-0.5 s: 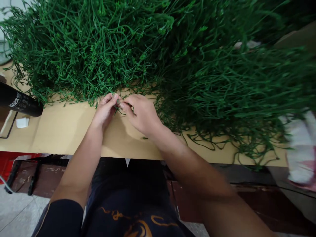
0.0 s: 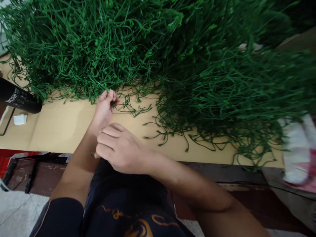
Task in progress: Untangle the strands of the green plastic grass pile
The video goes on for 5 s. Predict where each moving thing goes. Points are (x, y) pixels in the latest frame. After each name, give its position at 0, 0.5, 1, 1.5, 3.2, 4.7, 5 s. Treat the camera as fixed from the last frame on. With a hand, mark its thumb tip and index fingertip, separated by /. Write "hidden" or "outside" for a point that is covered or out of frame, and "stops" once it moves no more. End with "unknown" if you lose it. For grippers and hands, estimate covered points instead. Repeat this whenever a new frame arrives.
green plastic grass strand: (118, 109) (116, 117) (105, 114) (108, 135) (80, 162) hidden hidden
left hand: (111, 91)/(112, 97) (103, 89)/(104, 96) (84, 88)/(85, 96) (102, 109)/(99, 122) (79, 154)/(79, 161) (117, 92)/(116, 96) (119, 92)/(118, 92)
right hand: (101, 142)/(105, 145) (160, 107)/(165, 88) (132, 116)/(128, 119) (131, 114)/(131, 110) (158, 122)/(156, 118) (118, 71)/(121, 75) (131, 64)/(127, 73)

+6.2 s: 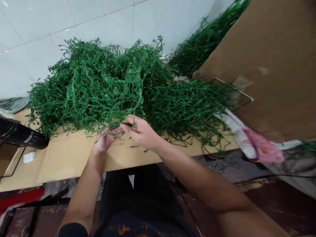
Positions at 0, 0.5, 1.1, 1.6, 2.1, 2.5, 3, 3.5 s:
tangled clump of green plastic grass: (121, 115) (120, 131) (120, 133) (116, 137) (124, 132) (124, 129) (127, 127) (123, 123)
left hand: (111, 125)/(112, 123) (84, 125)/(91, 125) (99, 132)/(94, 132) (109, 145)/(105, 133) (112, 140)/(113, 129) (114, 139)/(111, 124) (125, 134)/(130, 128) (124, 123)/(120, 126)
right hand: (121, 127)/(123, 131) (130, 150)/(130, 152) (157, 171)/(144, 167) (132, 144)/(132, 138) (139, 127)/(144, 130) (143, 121)/(143, 128) (140, 124)/(142, 128) (143, 120)/(142, 120)

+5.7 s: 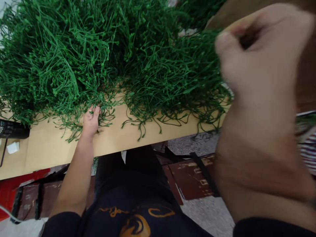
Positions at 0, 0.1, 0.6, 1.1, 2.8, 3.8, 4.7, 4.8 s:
tangled clump of green plastic grass: (99, 111) (100, 112) (100, 111) (99, 112) (99, 115) (103, 113) (107, 119) (109, 119)
left hand: (99, 107)/(99, 111) (100, 108)/(100, 112) (102, 107)/(101, 112) (100, 107)/(100, 112) (102, 109)/(104, 113) (106, 111)/(107, 115) (111, 111)/(109, 118) (111, 111)/(110, 117)
right hand: (207, 43)/(221, 29) (190, 51)/(209, 33) (117, 108)/(125, 115) (191, 52)/(193, 33) (195, 62)/(194, 41) (111, 113)/(118, 102) (117, 125)/(124, 132) (120, 119)/(126, 126)

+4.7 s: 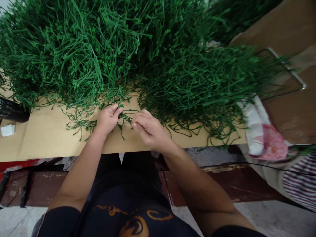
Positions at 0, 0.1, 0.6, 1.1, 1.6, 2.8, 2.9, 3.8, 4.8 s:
tangled clump of green plastic grass: (118, 115) (120, 115) (122, 111) (114, 117) (120, 111) (117, 106) (116, 106) (116, 104) (116, 110)
left hand: (122, 107)/(118, 115) (122, 107)/(119, 114) (119, 106)/(115, 110) (112, 99)/(111, 106) (114, 101)/(112, 101) (106, 102)/(106, 108) (101, 100)/(101, 106) (110, 91)/(112, 100) (116, 93)/(118, 92)
right hand: (132, 123)/(138, 131) (137, 117)/(140, 126) (155, 100)/(157, 110) (121, 122)/(126, 119) (150, 105)/(150, 109) (132, 106)/(135, 107) (142, 101)/(144, 107) (127, 114)/(125, 108) (135, 110)/(137, 121)

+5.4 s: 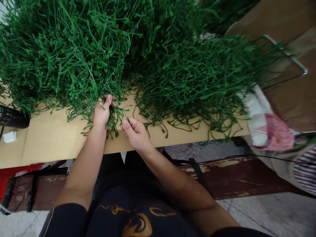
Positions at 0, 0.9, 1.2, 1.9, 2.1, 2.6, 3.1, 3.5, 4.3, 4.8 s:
tangled clump of green plastic grass: (112, 113) (111, 111) (109, 111) (106, 113) (105, 114) (108, 113) (107, 112) (106, 111) (105, 106) (106, 103)
green plastic grass strand: hidden hidden hidden (110, 113) (108, 120) (151, 106) hidden hidden hidden hidden
green plastic grass sprig: hidden hidden hidden hidden hidden hidden hidden (109, 109) (104, 130) (194, 60)
left hand: (107, 93)/(109, 97) (106, 93)/(113, 95) (108, 94)/(114, 95) (103, 95)/(106, 99) (103, 97)/(102, 100) (100, 96)/(102, 101) (99, 96)/(105, 98) (99, 94)/(106, 96) (98, 96)/(101, 100) (101, 96)/(106, 98)
right hand: (122, 123)/(124, 135) (115, 108)/(120, 99) (114, 108)/(114, 106) (114, 118)/(122, 125) (113, 125)/(119, 131) (161, 106)/(164, 119) (110, 114)/(113, 110) (110, 111)/(112, 115) (112, 142)/(114, 149) (204, 55)/(206, 79)

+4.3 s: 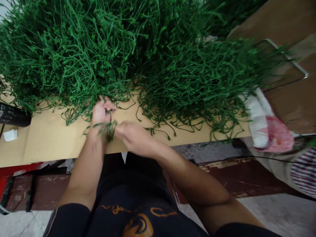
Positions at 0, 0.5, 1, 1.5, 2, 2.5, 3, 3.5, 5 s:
tangled clump of green plastic grass: (108, 105) (109, 102) (128, 101) (126, 106) (145, 107) (141, 104) (136, 104) (135, 104) (139, 104)
green plastic grass sprig: (108, 130) (202, 60) hidden hidden hidden hidden hidden hidden hidden
green plastic grass strand: hidden hidden hidden hidden hidden (145, 101) (167, 81) hidden hidden
right hand: (115, 142)/(117, 149) (213, 55)/(213, 79) (147, 98)/(156, 108) (145, 102)/(144, 108) (151, 99)/(148, 105) (151, 93)/(153, 104) (209, 56)/(193, 73) (266, 13)/(205, 42) unknown

